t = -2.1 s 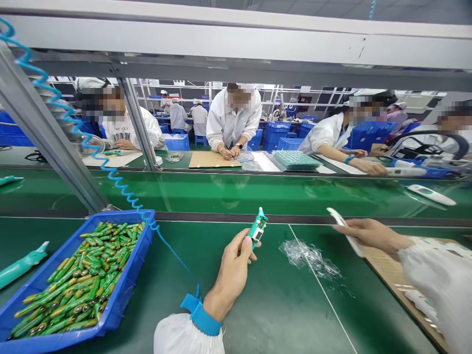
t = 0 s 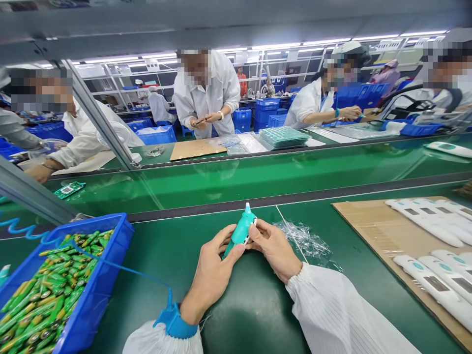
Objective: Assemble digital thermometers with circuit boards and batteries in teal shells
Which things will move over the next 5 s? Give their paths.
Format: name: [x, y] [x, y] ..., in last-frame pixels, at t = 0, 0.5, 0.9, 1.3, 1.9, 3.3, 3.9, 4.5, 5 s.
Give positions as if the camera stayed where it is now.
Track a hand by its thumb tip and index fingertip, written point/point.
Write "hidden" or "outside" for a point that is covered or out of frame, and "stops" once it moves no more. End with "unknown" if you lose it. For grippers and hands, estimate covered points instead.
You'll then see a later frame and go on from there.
teal thermometer shell with circuit board: [241, 230] [242, 235] [242, 233] [245, 232] [245, 237] [271, 242] [272, 240] [274, 237] [278, 234]
green and gold battery: hidden hidden hidden hidden hidden [225, 226] [252, 245] [270, 251] [278, 253]
left hand: [245, 243]/[243, 226] [248, 249]/[248, 226] [247, 248]/[247, 235] [244, 248]/[245, 227] [246, 247]/[245, 241] [231, 230]/[232, 227] [254, 242]/[255, 241] [267, 255]/[271, 264] [280, 262]/[281, 265]
right hand: [249, 225]/[242, 224] [248, 228]/[243, 227] [259, 216]/[245, 216] [259, 217]/[248, 218] [253, 225]/[241, 220] [270, 211]/[254, 210] [276, 208]/[261, 209] [283, 209]/[264, 205] [286, 208]/[266, 205]

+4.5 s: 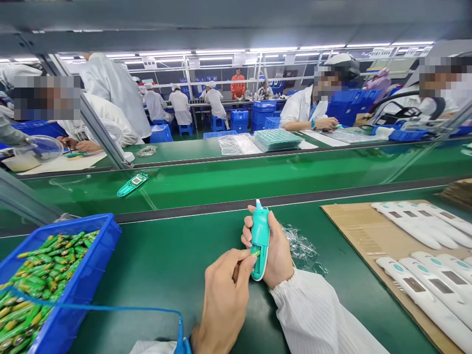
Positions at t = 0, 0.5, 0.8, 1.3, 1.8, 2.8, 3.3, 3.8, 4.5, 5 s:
teal thermometer shell with circuit board: [260, 239] [263, 236] [255, 239] [229, 231] [245, 173] [308, 168] stops
white thermometer front cover: hidden hidden [261, 258] [250, 196] [246, 171] [308, 165] stops
green and gold battery: [255, 253] [263, 255] [259, 258] [245, 251] hidden hidden hidden hidden hidden hidden
teal thermometer shell with circuit board: [132, 185] [132, 185] [132, 185] [132, 185] [132, 185] [132, 185] [180, 203] [260, 232] hidden [193, 244]
left hand: [252, 257]/[256, 265] [264, 264]/[266, 267] [265, 267]/[245, 266] [239, 245]/[230, 254] [224, 235]/[219, 252] [174, 194]/[174, 194] unknown
right hand: [270, 210]/[253, 207] [273, 210]/[254, 207] [267, 214]/[246, 210] [234, 222]/[228, 228] [245, 181]/[248, 177] [241, 235]/[232, 229] [245, 228]/[239, 221] [239, 230]/[240, 230] [299, 225]/[301, 215] [281, 233]/[283, 227]

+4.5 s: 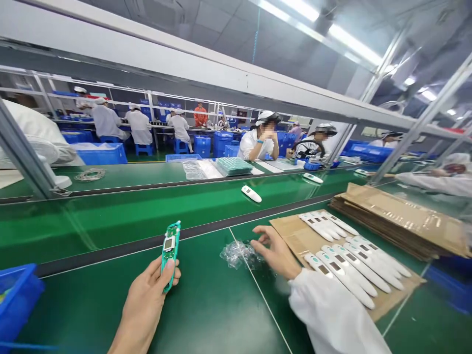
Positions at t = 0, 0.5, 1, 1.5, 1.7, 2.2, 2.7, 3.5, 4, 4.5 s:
teal thermometer shell with circuit board: [170, 254] [183, 257] [153, 271] [163, 267] [161, 265] [172, 257] [188, 258] [184, 265] [213, 278] [231, 262]
white thermometer front cover: hidden hidden hidden [244, 230] [204, 251] [199, 263] [196, 262] [186, 268] [223, 282] [237, 278]
left hand: [179, 259]/[178, 258] [190, 263]/[191, 260] [199, 277]/[195, 263] [199, 276]/[195, 262] [196, 274]/[192, 261] [174, 256]/[189, 258] [201, 272]/[198, 253] [197, 274]/[199, 265] [14, 307]/[35, 305] [44, 278]/[24, 297]
right hand: [255, 241]/[256, 231] [242, 250]/[244, 244] unknown

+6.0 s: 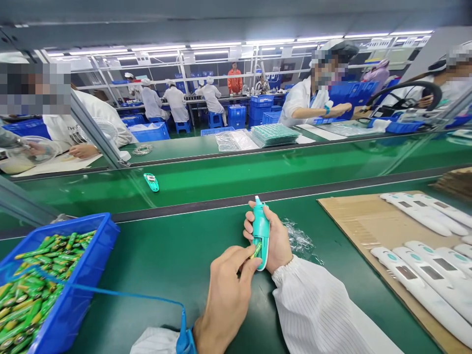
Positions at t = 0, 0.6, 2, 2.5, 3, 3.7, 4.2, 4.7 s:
teal thermometer shell with circuit board: [260, 234] [257, 234] [335, 159] stops
teal thermometer shell with circuit board: [151, 182] [151, 182] [151, 182] [158, 187] [165, 201] [176, 236] [202, 228] [216, 223]
left hand: [258, 257]/[266, 259] [264, 258]/[250, 268] [204, 226]/[207, 237] [196, 224]/[202, 233] [190, 222]/[195, 226] [217, 229]/[227, 235] [218, 227]/[226, 239] [218, 226]/[225, 235]
right hand: [263, 206]/[251, 203] [261, 211]/[247, 203] [205, 181]/[203, 176] [198, 190]/[193, 193] [188, 202]/[194, 192] [220, 219]/[222, 221] [280, 235]/[280, 238] unknown

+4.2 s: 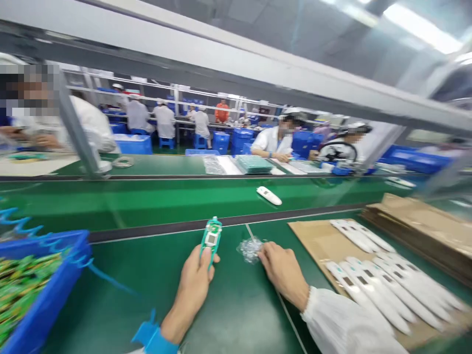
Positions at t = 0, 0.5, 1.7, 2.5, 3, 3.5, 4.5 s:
teal thermometer shell with circuit board: [211, 241] [213, 239] [214, 240] [214, 239] [209, 239] [207, 240] [226, 238]
left hand: [210, 245]/[214, 258] [209, 245]/[213, 255] [210, 243]/[214, 256] [211, 244]/[215, 256] [219, 250]/[217, 256] [202, 240]/[215, 250] [222, 253]/[221, 239]

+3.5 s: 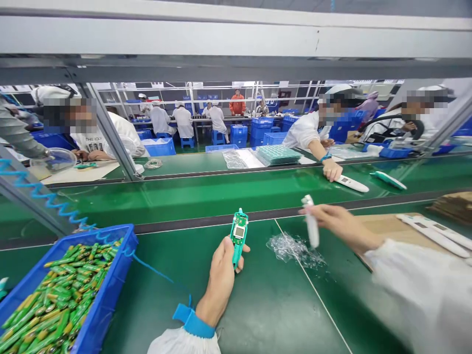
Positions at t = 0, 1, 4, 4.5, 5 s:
teal thermometer shell with circuit board: [238, 236] [251, 236] [282, 248] [280, 243] [278, 243]
white thermometer front cover: hidden [253, 244] [289, 263] hidden hidden
green and gold battery: hidden hidden hidden [238, 234] [273, 262]
left hand: [232, 235]/[245, 245] [253, 249]/[251, 234] [91, 248]/[87, 242] [240, 233]/[235, 231] [270, 262]/[276, 258]

